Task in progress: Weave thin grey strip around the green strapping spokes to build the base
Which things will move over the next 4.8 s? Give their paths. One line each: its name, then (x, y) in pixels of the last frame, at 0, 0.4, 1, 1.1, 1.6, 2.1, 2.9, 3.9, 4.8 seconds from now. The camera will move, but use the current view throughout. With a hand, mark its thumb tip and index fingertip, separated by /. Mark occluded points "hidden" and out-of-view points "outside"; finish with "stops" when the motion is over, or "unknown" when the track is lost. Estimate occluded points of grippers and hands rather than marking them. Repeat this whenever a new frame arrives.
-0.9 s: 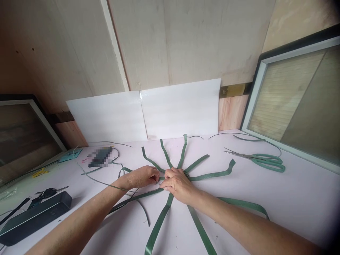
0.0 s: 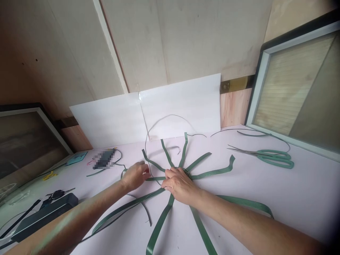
green strapping woven base with spokes: (176, 178) (176, 178) (180, 182) (179, 181) (180, 182) (179, 182) (179, 182) (180, 181) (184, 180)
long thin grey strip: (148, 135) (151, 134) (136, 136) (136, 138) (141, 142) (137, 145) (139, 144) (139, 140) (147, 137)
left hand: (149, 172)/(148, 174) (150, 180)/(147, 179) (153, 197)/(153, 198) (155, 201)/(153, 199) (156, 202)/(158, 204) (162, 194)/(165, 195) (168, 181)/(170, 183) (164, 180)/(166, 180) (143, 191)/(143, 192)
right hand: (167, 185)/(163, 191) (167, 185)/(163, 191) (176, 191)/(173, 200) (175, 191)/(175, 201) (175, 191)/(177, 199) (175, 193)/(173, 198) (173, 183)/(172, 188) (172, 190)/(174, 185) (176, 186)/(171, 186)

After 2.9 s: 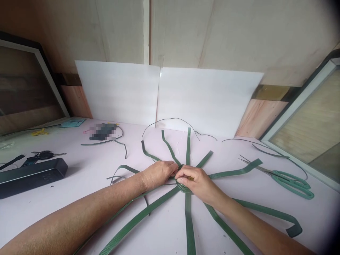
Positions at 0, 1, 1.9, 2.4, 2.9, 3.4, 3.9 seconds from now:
long thin grey strip: (150, 125) (150, 121) (163, 120) (161, 119) (167, 119) (160, 120) (162, 119)
left hand: (172, 174)/(173, 177) (168, 172)/(171, 173) (144, 178)/(144, 179) (121, 180)/(124, 182) (168, 134)/(170, 134) (154, 169)/(156, 172) (172, 164)/(171, 166)
right hand: (179, 179)/(177, 183) (174, 184)/(179, 180) (181, 183)/(176, 180) (180, 182)/(178, 180) (179, 182)/(177, 179) (178, 180)/(180, 179) (176, 181)/(181, 180)

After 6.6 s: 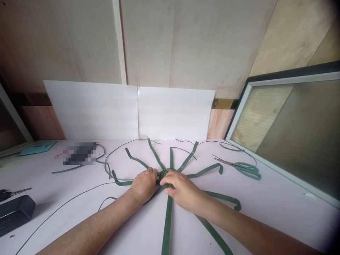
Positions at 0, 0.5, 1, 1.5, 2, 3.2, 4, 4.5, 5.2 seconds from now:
long thin grey strip: (114, 149) (108, 150) (111, 149) (111, 149) (107, 146) (106, 152) (140, 144) (105, 167) (81, 166)
left hand: (154, 181)/(155, 179) (149, 183)/(153, 181) (149, 179)/(151, 182) (148, 184)/(151, 189) (138, 184)/(136, 184) (141, 177)/(141, 180) (163, 108)/(164, 109) (144, 182)/(149, 184) (157, 194)/(153, 185)
right hand: (168, 189)/(161, 187) (167, 191)/(161, 193) (167, 190)/(158, 188) (167, 189)/(158, 194) (167, 189)/(159, 194) (169, 188)/(164, 196) stops

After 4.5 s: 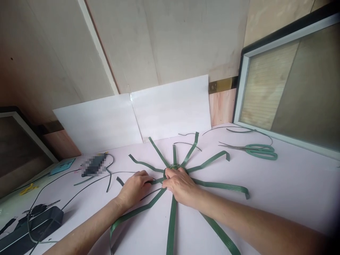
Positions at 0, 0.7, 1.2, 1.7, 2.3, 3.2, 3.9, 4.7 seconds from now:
long thin grey strip: (109, 174) (90, 176) (93, 176) (96, 171) (99, 188) (103, 189) (99, 191) (100, 198)
left hand: (148, 182)/(153, 183) (161, 192)/(158, 183) (161, 185)/(157, 181) (157, 185)/(156, 182) (153, 186)/(164, 179) (161, 174)/(162, 177) (166, 181)/(168, 182) (160, 188)/(158, 194)
right hand: (172, 185)/(167, 192) (169, 184)/(170, 193) (167, 187)/(166, 191) (169, 184)/(167, 193) (172, 184)/(168, 191) (182, 183)/(178, 189) (181, 185)/(182, 186) (176, 182)/(172, 189)

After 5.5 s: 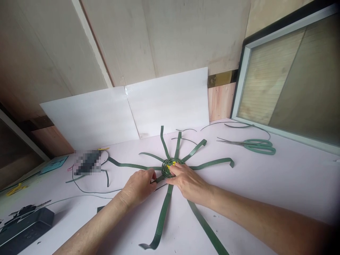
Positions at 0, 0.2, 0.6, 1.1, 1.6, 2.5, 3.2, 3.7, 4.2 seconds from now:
long thin grey strip: (93, 193) (94, 191) (94, 191) (97, 191) (96, 191) (96, 190) (99, 190) (91, 204) (84, 224)
left hand: (152, 182)/(153, 183) (150, 181)/(153, 187) (147, 187)/(147, 187) (144, 221)/(149, 190) (135, 201)/(141, 192) (140, 174)/(141, 181) (132, 196)/(139, 192) (147, 182)/(149, 188) (148, 199)/(149, 206)

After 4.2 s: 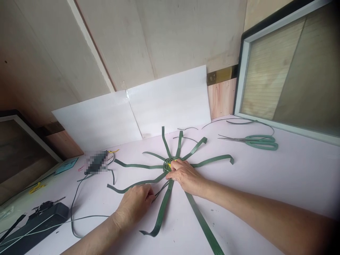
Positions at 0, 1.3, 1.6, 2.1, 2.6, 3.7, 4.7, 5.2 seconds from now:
green strapping woven base with spokes: (173, 166) (172, 166) (172, 167) (173, 167) (173, 167) (173, 167) (173, 167) (161, 153)
long thin grey strip: (93, 216) (105, 184) (100, 192) (110, 176) (111, 176) (118, 173) (114, 171) (101, 189)
left hand: (150, 195)/(150, 201) (155, 169)/(158, 171) (149, 186)/(148, 195) (145, 186)/(148, 188) (150, 185)/(148, 194) (157, 172)/(162, 172) (162, 169)/(164, 171) (152, 164)/(158, 162)
right hand: (175, 176)/(166, 181) (175, 176)/(163, 178) (174, 176)/(162, 178) (175, 176)/(163, 178) (175, 176)/(162, 178) (175, 176)/(165, 179) (175, 166)/(167, 162) (216, 144)/(207, 135)

